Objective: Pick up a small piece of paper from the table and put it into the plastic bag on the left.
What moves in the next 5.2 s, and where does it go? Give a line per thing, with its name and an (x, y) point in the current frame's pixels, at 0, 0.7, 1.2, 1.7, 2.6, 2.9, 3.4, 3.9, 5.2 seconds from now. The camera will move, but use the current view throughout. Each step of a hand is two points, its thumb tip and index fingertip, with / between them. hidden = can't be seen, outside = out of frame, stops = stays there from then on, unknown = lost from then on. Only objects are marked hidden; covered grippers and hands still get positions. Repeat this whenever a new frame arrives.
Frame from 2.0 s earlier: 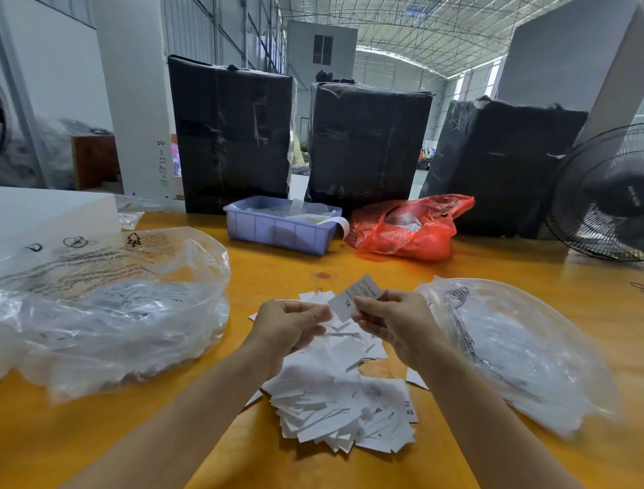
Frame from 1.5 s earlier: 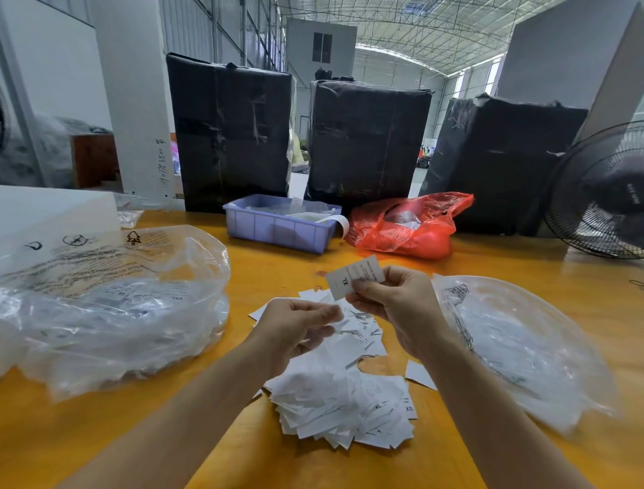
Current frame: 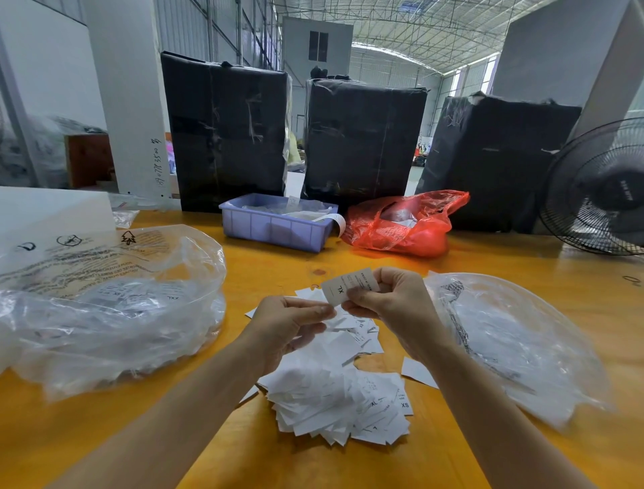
small white paper label: (349, 286) (325, 329) (322, 319) (278, 274) hidden hidden hidden hidden hidden
small clear plastic sleeve: hidden hidden hidden hidden (466, 265) (356, 277) (329, 293) (328, 287) (321, 302)
left hand: (335, 311)/(334, 309) (328, 292)/(331, 310) (322, 284)/(327, 303) (268, 279)/(269, 275) (197, 246)/(176, 230) (331, 257)/(339, 282) (327, 287)/(326, 294) (320, 285)/(316, 288) (319, 305)/(316, 301)
right hand: (346, 293)/(350, 289) (333, 312)/(324, 326) (336, 303)/(335, 297) (445, 275)/(445, 279) (471, 262)/(462, 278) (373, 268)/(355, 290) (356, 269)/(340, 298) (340, 307)/(340, 309) (365, 304)/(346, 301)

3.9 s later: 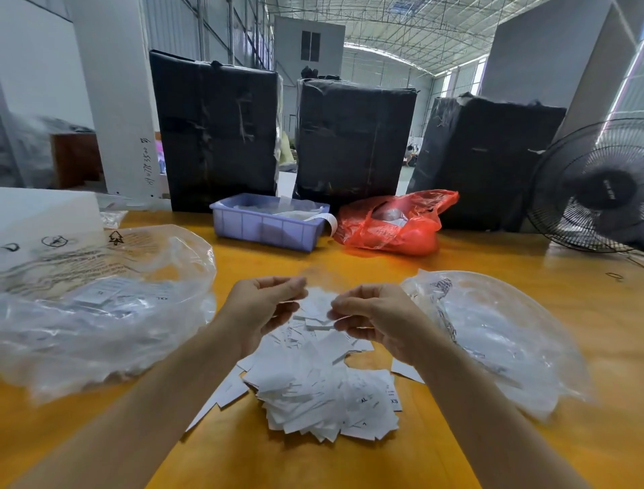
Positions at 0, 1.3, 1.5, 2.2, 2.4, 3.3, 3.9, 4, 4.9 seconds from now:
small white paper label: hidden (340, 312) (353, 315) (353, 333) (349, 302) (327, 319) (343, 301) (344, 296) (347, 278)
small clear plastic sleeve: (318, 285) (311, 301) (313, 304) (310, 299) (310, 298) (311, 287) (322, 297) (322, 297) (331, 304)
left hand: (310, 284)/(306, 286) (309, 304)/(306, 299) (315, 309)/(309, 300) (313, 298)/(307, 303) (309, 302)/(294, 287) (315, 295)/(289, 276) (327, 290)/(326, 297) (327, 291)/(326, 295) (341, 303)/(338, 306)
right hand: (330, 305)/(330, 307) (355, 303)/(336, 299) (337, 308)/(339, 287) (345, 315)/(351, 314) (350, 311)/(358, 304) (315, 295)/(312, 309) (321, 298)/(332, 302) (330, 290)/(333, 292) (337, 274)/(344, 270)

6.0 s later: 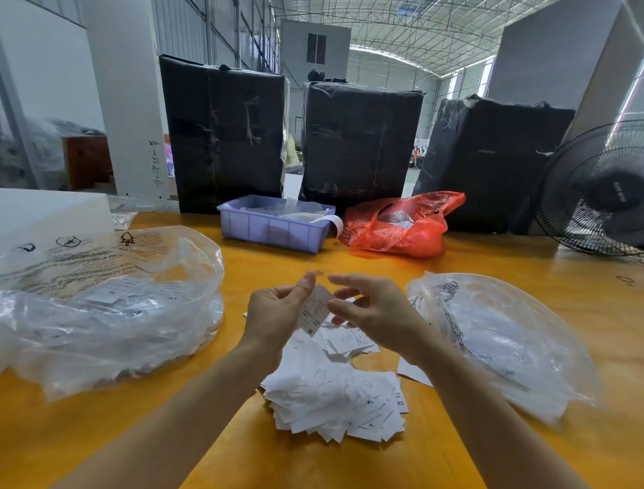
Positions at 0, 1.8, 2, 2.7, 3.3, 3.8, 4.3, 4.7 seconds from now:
small white paper label: hidden hidden hidden hidden hidden (350, 342) (355, 286) (352, 285)
small clear plastic sleeve: hidden hidden (387, 258) (329, 286) (295, 274) (306, 294) hidden hidden
left hand: (318, 271)/(324, 295) (223, 248)/(204, 228) (337, 274)/(326, 275) (334, 297)/(327, 303) (300, 277)/(297, 277) (315, 302)/(309, 298) (334, 311)/(329, 312) (334, 313)/(332, 313)
right hand: (327, 301)/(326, 272) (460, 278)/(466, 277) (396, 265)/(397, 265) (334, 317)/(334, 309) (361, 325)/(341, 309) (349, 345)/(348, 327) (346, 291)/(349, 285) (342, 287)/(347, 283)

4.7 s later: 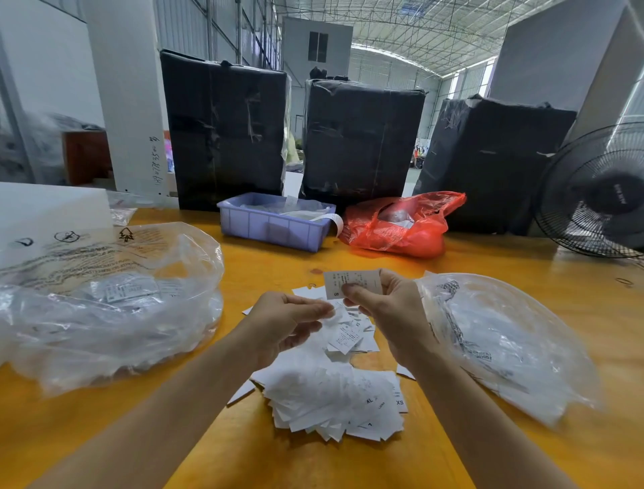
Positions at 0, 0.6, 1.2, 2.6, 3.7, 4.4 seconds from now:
small white paper label: (352, 283) (354, 282) (351, 286) (351, 285) (331, 314) (317, 316)
left hand: (334, 312)/(332, 311) (334, 312)/(329, 309) (334, 312)/(332, 310) (335, 312)/(331, 310) (331, 294)/(333, 312) (320, 283)/(324, 306)
right hand: (343, 286)/(348, 281) (343, 285)/(349, 280) (342, 289)/(350, 286) (341, 286)/(349, 284) (332, 301)/(334, 302) (332, 305)/(333, 294)

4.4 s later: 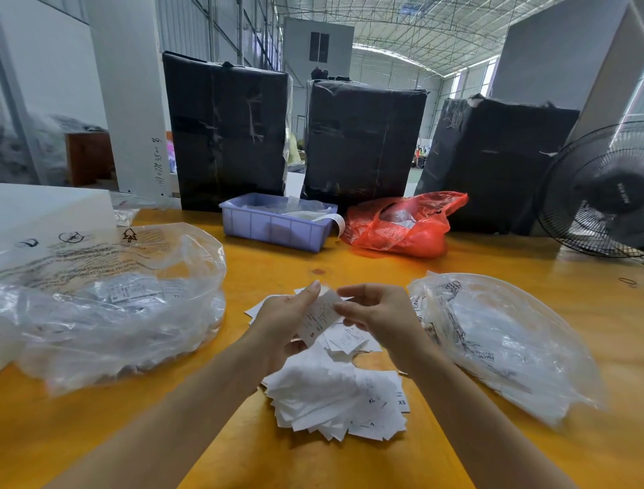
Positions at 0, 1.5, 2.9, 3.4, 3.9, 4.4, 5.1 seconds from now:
small white paper label: hidden hidden hidden hidden (334, 323) (345, 342) (353, 277)
small clear plastic sleeve: hidden hidden (333, 285) (306, 292) (304, 291) (312, 294) hidden
left hand: (322, 283)/(326, 306) (177, 262)/(154, 258) (329, 294)/(328, 295) (315, 306)/(306, 300) (311, 307)/(306, 297) (320, 306)/(314, 303) (335, 307)/(333, 308)
right hand: (334, 305)/(335, 294) (475, 349)/(490, 348) (340, 292)/(340, 293) (358, 295)/(356, 290) (345, 311)/(343, 325) (346, 344)/(335, 313) (350, 272)/(354, 270)

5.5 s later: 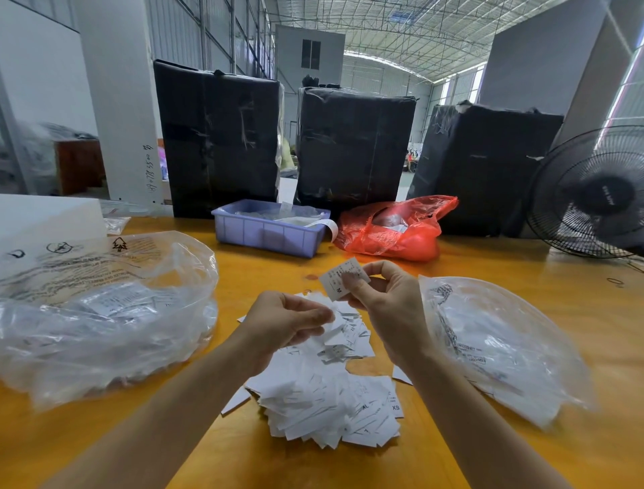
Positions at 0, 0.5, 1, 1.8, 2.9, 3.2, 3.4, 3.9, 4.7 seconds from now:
small white paper label: (343, 279) (341, 284) (327, 298) (326, 322) hidden hidden hidden hidden hidden
small clear plastic sleeve: hidden hidden (324, 304) (326, 322) hidden hidden hidden hidden hidden
small clear plastic sleeve: hidden hidden hidden hidden hidden hidden hidden (432, 268) (332, 327)
left hand: (335, 315)/(332, 315) (333, 313)/(331, 315) (329, 308)/(325, 311) (322, 313)/(319, 322) (140, 282)/(108, 273) (166, 274)/(129, 257) (167, 269)/(134, 257) (246, 248)/(233, 234) (338, 315)/(338, 320)
right hand: (342, 270)/(350, 275) (340, 277)/(349, 283) (330, 302)/(333, 300) (339, 308)/(337, 308) (481, 325)/(479, 329) (472, 337)/(490, 340) (474, 325)/(479, 329) (440, 262)/(442, 266) (333, 316)/(331, 312)

